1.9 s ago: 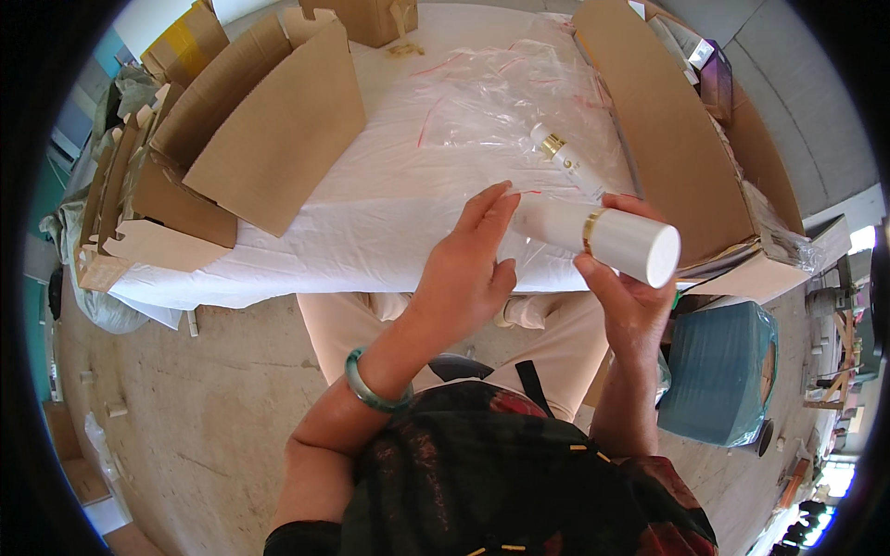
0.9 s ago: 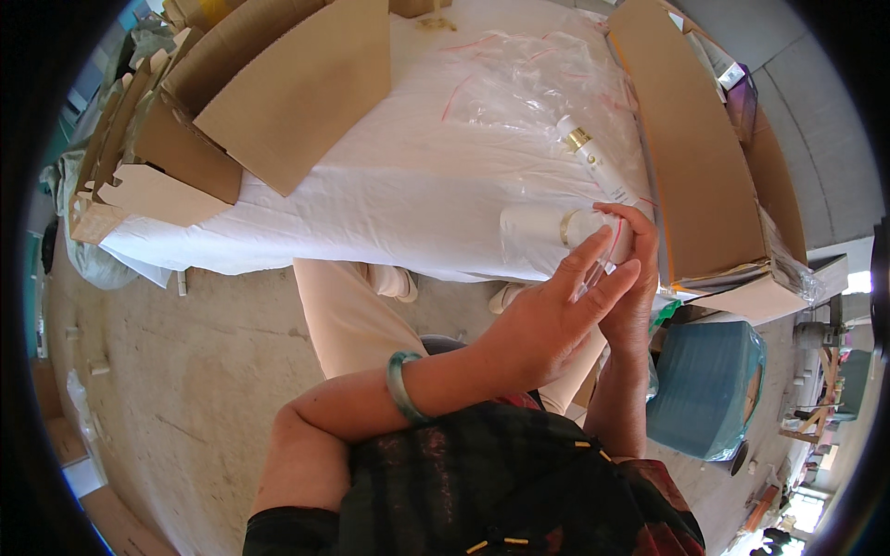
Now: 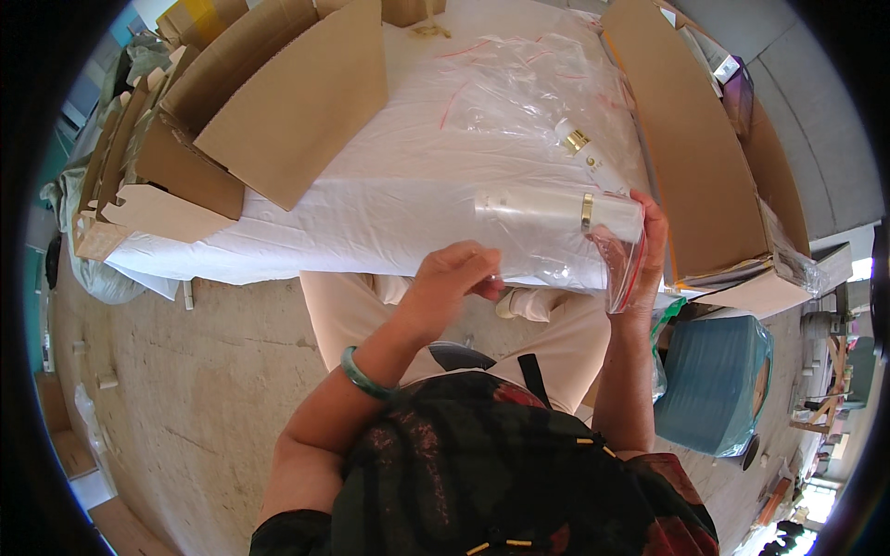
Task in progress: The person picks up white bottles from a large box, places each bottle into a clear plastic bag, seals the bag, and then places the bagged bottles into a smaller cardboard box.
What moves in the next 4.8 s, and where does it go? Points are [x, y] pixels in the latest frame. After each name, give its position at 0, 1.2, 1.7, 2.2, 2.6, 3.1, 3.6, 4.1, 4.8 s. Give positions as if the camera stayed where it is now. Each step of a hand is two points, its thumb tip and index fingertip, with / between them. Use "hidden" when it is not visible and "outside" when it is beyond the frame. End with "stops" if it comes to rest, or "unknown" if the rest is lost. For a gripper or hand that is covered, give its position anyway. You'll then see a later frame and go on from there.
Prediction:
white bottle with thin gold band: [560, 213] [562, 200] [517, 240] [521, 239] [486, 222] [411, 124] [408, 134] [429, 161] [484, 216]
clear zip bag with red strip: [556, 247] [533, 195] [513, 212] [505, 209] [441, 217] [375, 137] [376, 151] [390, 160] [464, 183]
left hand: [489, 250]/[494, 269] [486, 208]/[495, 194] [461, 196]/[473, 194] [452, 225]/[451, 203] [467, 269]/[467, 226] [438, 162]/[423, 126] [416, 159]/[406, 128] [391, 157]/[395, 147] [355, 193]/[352, 163]
right hand: [595, 232]/[632, 194] [597, 231]/[614, 179] [553, 243]/[560, 205] [561, 227]/[565, 195] [484, 235]/[491, 180] [546, 197]/[572, 139] [562, 194]/[574, 152] [433, 193]/[435, 121] [546, 187]/[543, 178]

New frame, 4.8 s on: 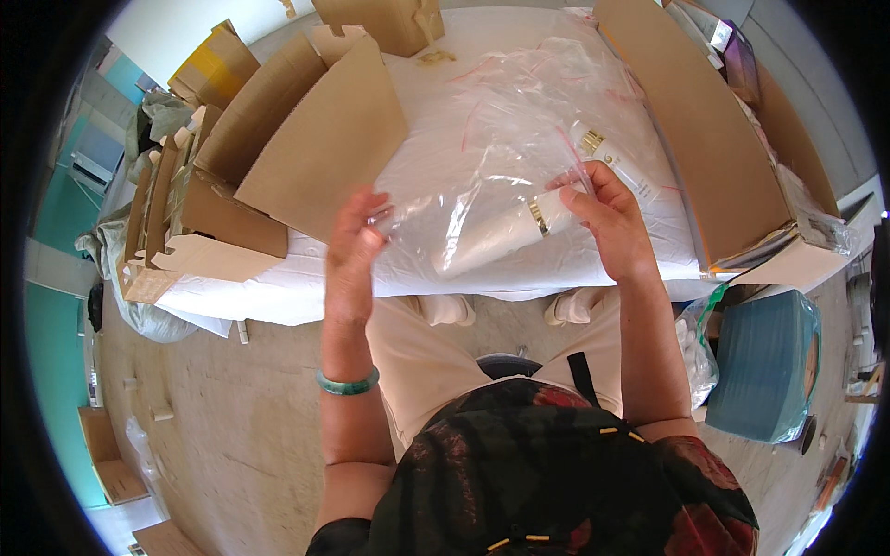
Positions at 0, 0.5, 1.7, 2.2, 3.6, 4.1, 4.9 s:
white bottle with thin gold band: [510, 229] [498, 240] [497, 249] [499, 248] [492, 241] [487, 242] [527, 227]
clear zip bag with red strip: [487, 202] [487, 209] [487, 223] [483, 227] [490, 223] [483, 234] [530, 223]
left hand: [389, 224]/[382, 196] [400, 218]/[423, 203] [438, 248]/[440, 239] [441, 253]/[443, 238] [428, 253]/[419, 222] [411, 231]/[431, 245] [267, 188]/[251, 173]
right hand: [564, 193]/[560, 185] [570, 202]/[568, 201] [552, 229]/[542, 220] [552, 232]/[542, 221] [555, 240]/[557, 207] [544, 256]/[552, 206] [579, 242]/[592, 196]

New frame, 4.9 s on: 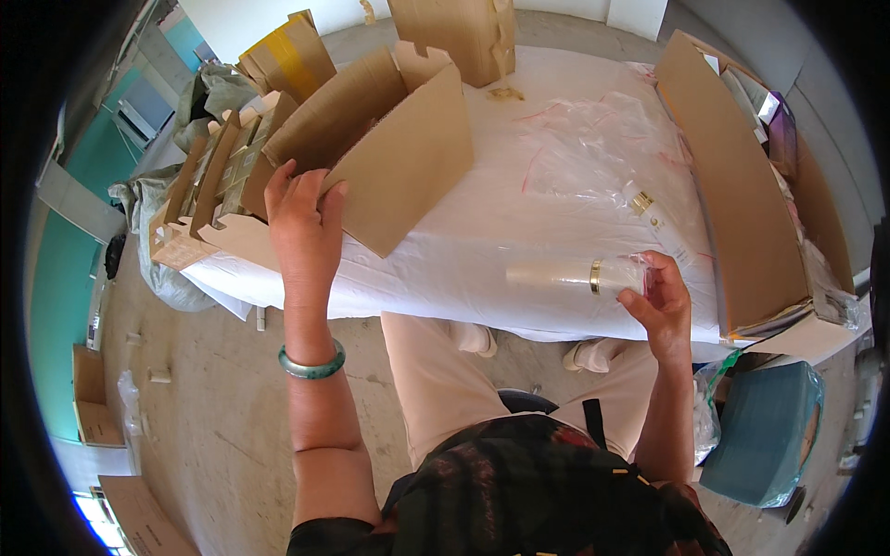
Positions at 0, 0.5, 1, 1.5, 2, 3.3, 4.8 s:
white bottle with thin gold band: [576, 275] [687, 286] [640, 158] [427, 204] [426, 212] [414, 209] [414, 209]
clear zip bag with red strip: [578, 272] [684, 275] [626, 141] [426, 203] [425, 205] [418, 196] [418, 196]
white bottle with wide gold collar: [658, 222] [658, 222] hidden hidden hidden [671, 227] [599, 329]
small open cardboard box: [373, 146] [496, 187] [519, 203] [516, 192] [506, 200] stops
left hand: [339, 190]/[326, 172] [425, 271]/[414, 259] [447, 297]/[441, 288] [447, 284]/[428, 253] [442, 292]/[368, 234] [552, 346]/[559, 322] [584, 308]/[591, 313]
right hand: [620, 297]/[638, 256] [756, 314]/[761, 270] [762, 215]/[764, 122] [443, 220]/[427, 193] [453, 221]/[419, 178] [661, 263]/[672, 236] [660, 239]/[663, 228]

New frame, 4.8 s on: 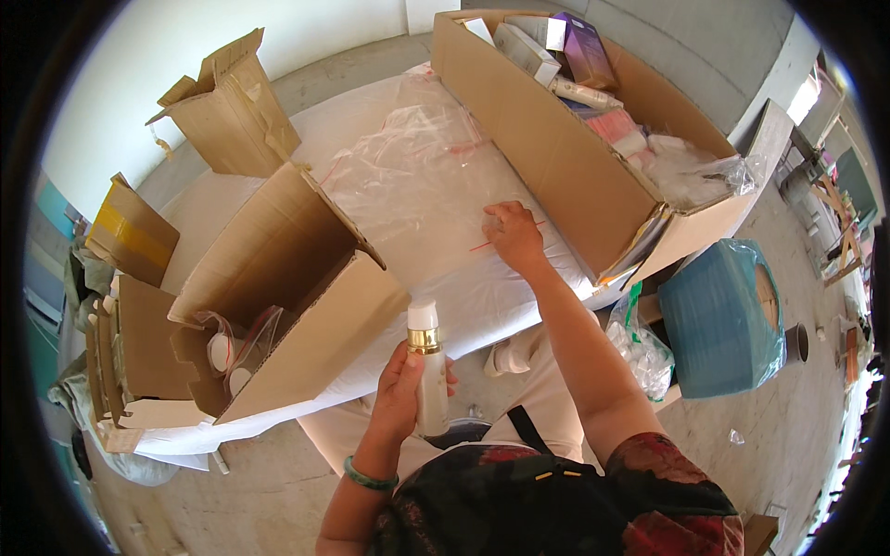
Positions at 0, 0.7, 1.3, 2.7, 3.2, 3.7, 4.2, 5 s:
white bottle with wide gold collar: [427, 368] [424, 382] [424, 396] [379, 418] [339, 459] [313, 423] [354, 377] [486, 341]
clear zip bag with red strip: [480, 231] [483, 295] [466, 324] [449, 348] [426, 370] [422, 421] [440, 392] [424, 369]
left hand: [413, 351]/[435, 345] [426, 379]/[442, 354] [406, 379]/[434, 361] [379, 417]/[380, 381] [352, 496]/[326, 413] [341, 467]/[296, 360] [390, 411]/[351, 339] [425, 391]/[420, 363]
right hand: [489, 228]/[489, 215] [519, 295]/[516, 290] [468, 394]/[466, 380] [508, 296]/[472, 312] [478, 373]/[442, 364] [432, 418]/[415, 403] [454, 391]/[438, 368] [458, 391]/[453, 341]

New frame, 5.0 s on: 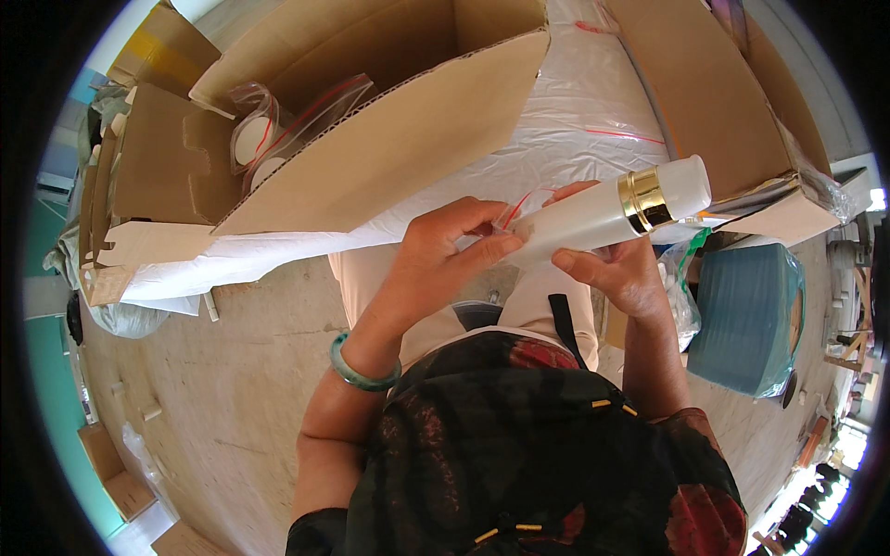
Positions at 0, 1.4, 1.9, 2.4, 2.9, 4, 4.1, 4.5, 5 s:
white bottle with wide gold collar: [605, 213] [538, 257] [547, 224] [523, 233] [534, 245] [530, 256] [526, 254] [523, 243] [512, 238]
clear zip bag with red strip: [517, 222] [411, 263] [546, 186] [521, 196] [526, 207] [510, 223] [507, 222] [503, 206] [495, 200]
left hand: [510, 249]/[510, 214] [544, 228]/[544, 231] [471, 232]/[446, 181] [435, 214]/[455, 216] [452, 245]/[456, 225] [401, 237]/[407, 229] [387, 230]/[401, 221] [459, 264]/[466, 236] [445, 265]/[463, 239]
right hand: [554, 259]/[562, 200] [511, 278]/[517, 199] [613, 197]/[595, 192] [580, 214]/[577, 205] [591, 210]/[584, 207] [586, 219]/[579, 213] [584, 217]/[576, 211] [575, 220]/[568, 193] [574, 238]/[581, 182]

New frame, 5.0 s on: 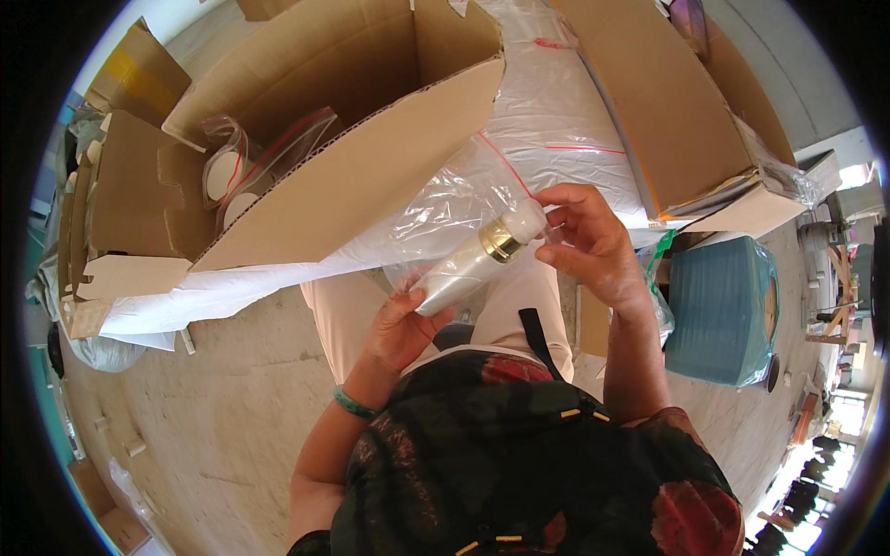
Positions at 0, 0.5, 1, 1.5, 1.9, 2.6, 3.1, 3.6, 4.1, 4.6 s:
white bottle with wide gold collar: [477, 259] [485, 269] [492, 275] [495, 283] [495, 281] [486, 277] [472, 275] [481, 290] [478, 278] [471, 275]
clear zip bag with red strip: [459, 222] [470, 230] [476, 235] [478, 247] [473, 245] [479, 242] [468, 241] [469, 263] [468, 244] [468, 259]
left hand: [414, 289]/[430, 262] [423, 295]/[434, 270] [427, 294]/[444, 279] [428, 293]/[446, 277] [437, 297]/[442, 272] [421, 265]/[437, 264] [369, 245]/[409, 246] [372, 242]/[383, 237] [424, 284]/[431, 264] [411, 278]/[425, 265]
right hand: [537, 254]/[541, 200] [565, 236]/[569, 232] [571, 232]/[570, 230] [560, 242]/[564, 238] [552, 243]/[538, 209] [534, 246]/[533, 239] [534, 232]/[526, 236] [536, 235]/[529, 246] [538, 237]/[528, 237] [532, 255]/[516, 248]

